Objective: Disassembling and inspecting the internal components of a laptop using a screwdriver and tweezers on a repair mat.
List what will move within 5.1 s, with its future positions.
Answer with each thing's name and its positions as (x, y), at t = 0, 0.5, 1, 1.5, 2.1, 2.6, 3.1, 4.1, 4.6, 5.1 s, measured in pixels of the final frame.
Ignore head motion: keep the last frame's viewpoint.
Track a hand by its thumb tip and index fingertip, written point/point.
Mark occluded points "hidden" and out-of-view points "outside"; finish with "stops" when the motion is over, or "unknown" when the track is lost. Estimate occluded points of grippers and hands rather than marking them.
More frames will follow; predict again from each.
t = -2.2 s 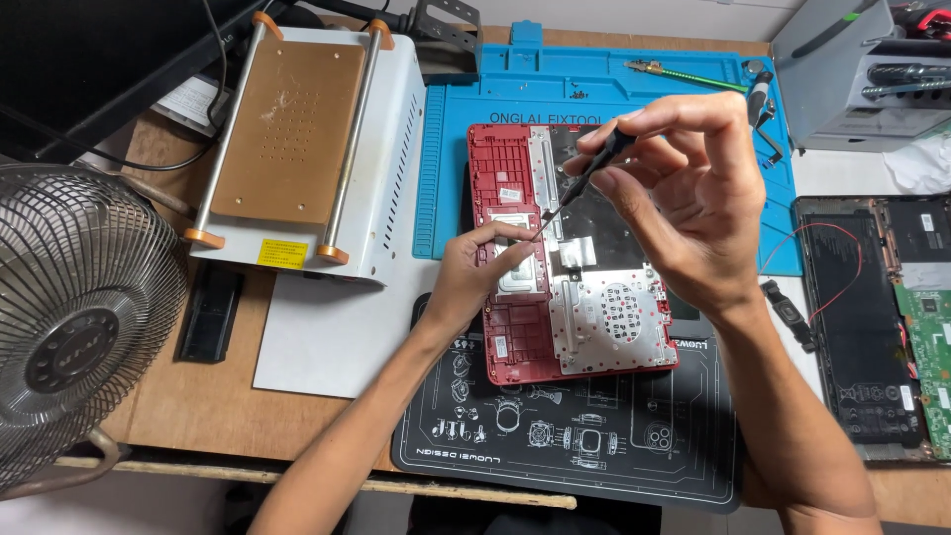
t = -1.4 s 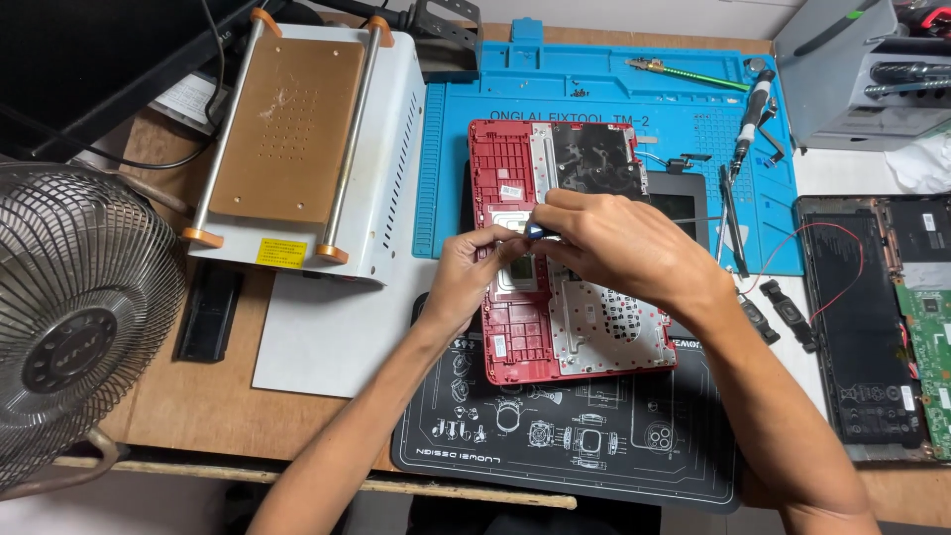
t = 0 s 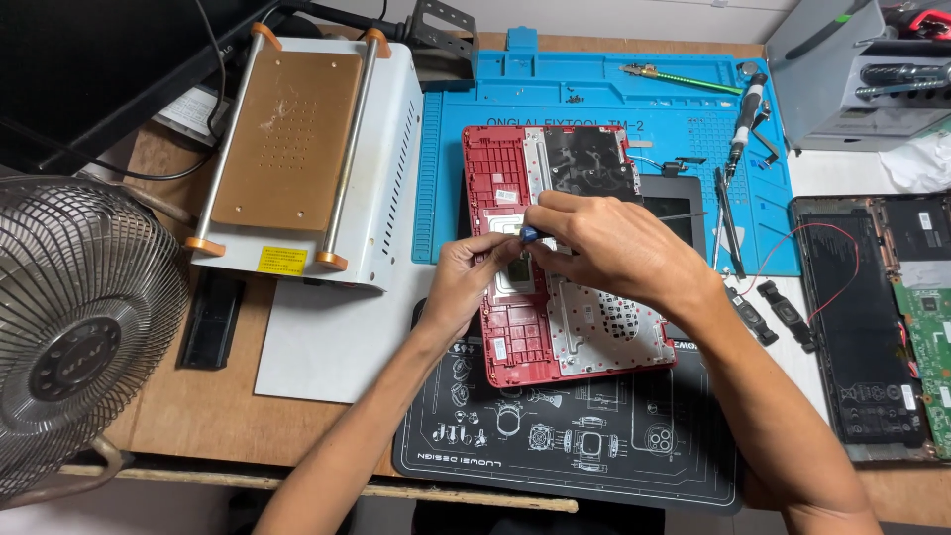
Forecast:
black precision screwdriver with blue cap: (528, 236) (533, 233) (538, 227) (539, 228) (543, 226) (722, 133) (738, 122) (732, 108) (743, 106) (662, 196)
left hand: (525, 238)/(533, 239) (526, 239)/(534, 234) (528, 238)/(536, 232) (528, 238)/(536, 233) (528, 238)/(536, 233) (527, 248)/(539, 238) (527, 245)/(539, 238) (525, 244)/(538, 231) (512, 243)/(459, 163) (514, 240)/(501, 192)
right hand: (541, 252)/(537, 243) (546, 246)/(543, 239) (555, 239)/(551, 229) (555, 239)/(549, 228) (559, 242)/(549, 221) (711, 154)/(717, 144) (733, 138)/(737, 126) (727, 121)/(739, 114) (733, 112)/(706, 108) (651, 212)/(654, 187)

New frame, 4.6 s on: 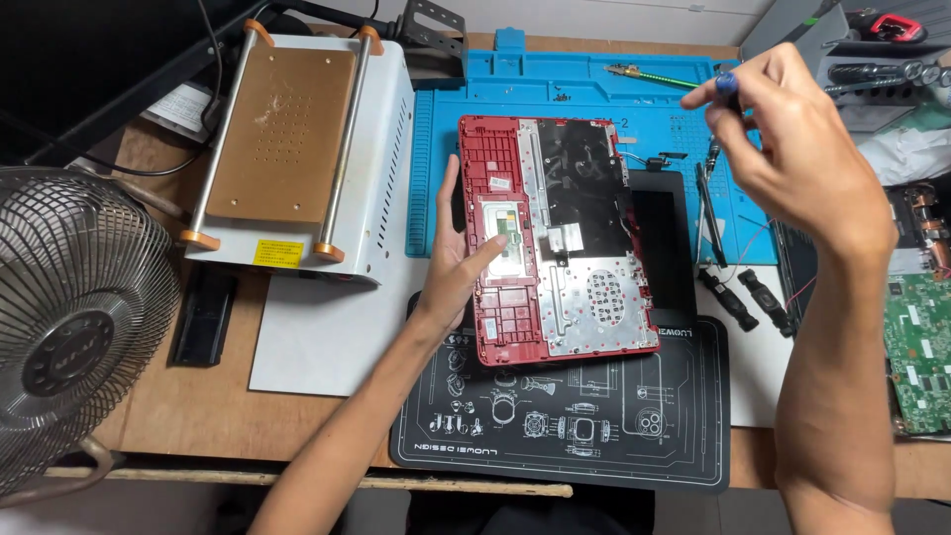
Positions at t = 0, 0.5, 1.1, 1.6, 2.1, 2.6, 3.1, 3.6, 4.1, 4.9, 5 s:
black precision screwdriver with blue cap: (724, 101) (651, 183) (588, 217) (594, 221) (589, 219) (589, 210) (568, 208) stops
left hand: (506, 235)/(454, 158) (508, 232)/(494, 187) (510, 235)/(497, 187) (513, 236)/(499, 188) (512, 237)/(500, 191) (512, 238)/(504, 193) (508, 237)/(498, 194) (510, 235)/(499, 190) (510, 235)/(501, 192) (510, 235)/(456, 177) (511, 233)/(450, 166)
right hand: (715, 106)/(690, 104) (640, 198)/(644, 174) (589, 229)/(586, 211) (595, 236)/(592, 221) (581, 236)/(595, 217) (605, 212)/(614, 164) (568, 213)/(618, 169) (592, 191)/(621, 160) (580, 199)/(609, 166) (590, 187)/(610, 164) (583, 202)/(610, 165)

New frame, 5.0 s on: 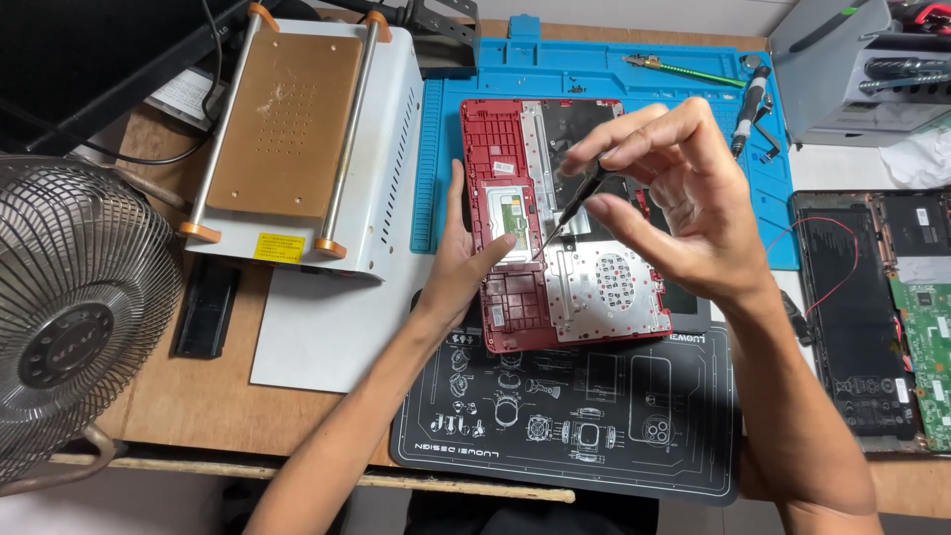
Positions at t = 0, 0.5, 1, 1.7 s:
black precision screwdriver with blue cap: (576, 202) (582, 194) (603, 175) (645, 174)
left hand: (517, 232)/(455, 159) (526, 237)/(536, 216) (533, 243)/(538, 234) (535, 244)/(537, 241)
right hand: (593, 204)/(623, 165) (599, 183)/(635, 145) (626, 159)/(691, 121) (649, 147)/(684, 115)

